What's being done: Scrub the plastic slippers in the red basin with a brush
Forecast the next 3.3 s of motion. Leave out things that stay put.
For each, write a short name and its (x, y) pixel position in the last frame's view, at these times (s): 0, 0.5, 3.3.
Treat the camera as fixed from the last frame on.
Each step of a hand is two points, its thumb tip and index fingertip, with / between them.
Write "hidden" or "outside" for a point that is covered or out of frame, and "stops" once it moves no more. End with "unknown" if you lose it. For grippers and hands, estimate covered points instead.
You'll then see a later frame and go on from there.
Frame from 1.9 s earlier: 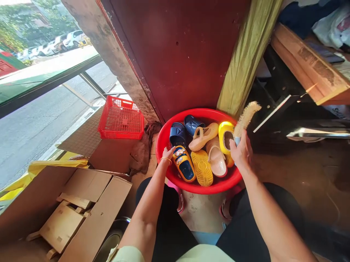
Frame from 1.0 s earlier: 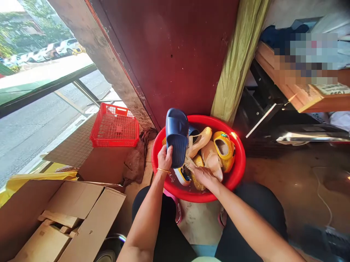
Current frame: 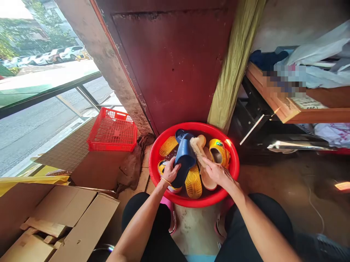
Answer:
long-handled scrub brush: (201, 155) (199, 162) (190, 175)
navy blue slipper: (183, 160) (192, 158) (210, 150)
yellow child's sandal with blue insole: (166, 173) (166, 173) (173, 158)
left hand: (181, 164)/(181, 160) (189, 162)/(189, 159) (168, 150)/(160, 150)
right hand: (207, 166)/(202, 157) (201, 168)/(198, 160) (197, 184)/(189, 176)

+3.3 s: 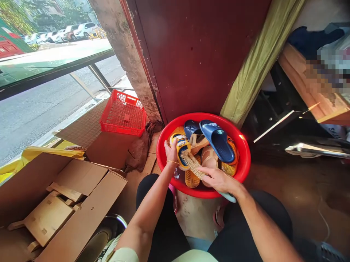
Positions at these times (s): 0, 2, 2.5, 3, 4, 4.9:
long-handled scrub brush: (197, 167) (200, 169) (210, 137) (210, 139) (211, 142) (235, 133)
yellow child's sandal with blue insole: (181, 148) hidden hidden (199, 155) (199, 148) (226, 139)
yellow child's sandal with teal insole: (192, 175) (192, 175) (192, 175) (192, 175) (192, 175) (191, 159)
right hand: (204, 177)/(196, 168) (212, 180)/(204, 170) (211, 155)/(207, 144) (212, 157)/(209, 146) (202, 161)/(216, 144) (229, 149)/(238, 140)

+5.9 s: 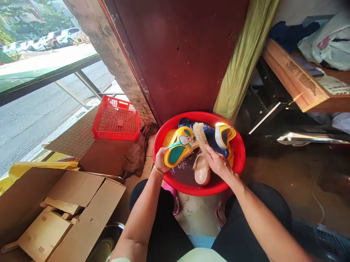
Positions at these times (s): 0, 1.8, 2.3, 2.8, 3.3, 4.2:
long-handled scrub brush: (202, 142) (194, 168) (195, 141) (203, 138) (234, 122) (200, 140)
yellow child's sandal with teal insole: hidden (179, 151) (181, 153) (191, 149) (219, 136) (217, 137)
yellow child's sandal with teal insole: (169, 138) (169, 138) (169, 138) (169, 138) (171, 136) (174, 148)
right hand: (206, 155)/(203, 144) (201, 179)/(193, 171) (197, 158)/(194, 147) (196, 157)/(205, 140) (226, 140)/(235, 127) (206, 152)/(204, 142)

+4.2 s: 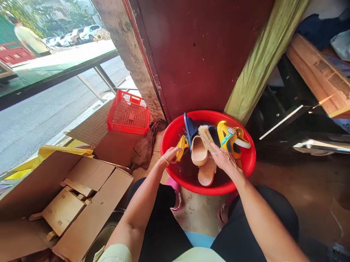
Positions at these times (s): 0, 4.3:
long-handled scrub brush: (208, 140) (197, 158)
yellow child's sandal with teal insole: (182, 146) (187, 154)
left hand: (181, 148)/(181, 152) (189, 152)/(191, 154)
right hand: (213, 153)/(212, 143) (205, 173)/(200, 161)

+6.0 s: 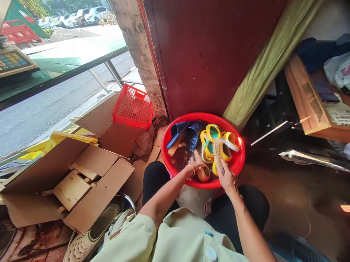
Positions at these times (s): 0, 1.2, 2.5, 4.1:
long-handled scrub brush: (218, 156) (201, 154) (203, 158) (202, 159)
beige slipper: (202, 169) (190, 159) (191, 161) (190, 145)
left hand: (205, 164)/(198, 157) (188, 163)/(192, 150) (187, 154)/(189, 155) (189, 149)/(186, 146)
right hand: (220, 169)/(222, 160) (204, 166)/(201, 158) (207, 171)/(205, 162) (205, 172)/(203, 163)

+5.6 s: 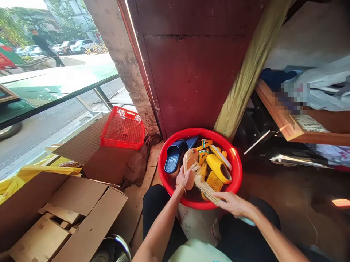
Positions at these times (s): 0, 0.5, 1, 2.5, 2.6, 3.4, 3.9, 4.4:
long-handled scrub brush: (208, 191) (206, 180) (204, 172) (222, 164) (218, 166) (186, 169) (186, 170) (201, 158)
navy blue slipper: (173, 156) (173, 156) (173, 156) (173, 156) (173, 156) (191, 163) (189, 169) (190, 175)
beige slipper: (190, 167) (192, 174) (193, 174) (218, 159) stops
left hand: (190, 170)/(186, 165) (190, 173)/(190, 170) (190, 178)/(187, 177) (179, 167)/(169, 158) (182, 170)/(170, 160) (182, 173)/(191, 175) (181, 172)/(191, 174) (186, 177)/(193, 178)

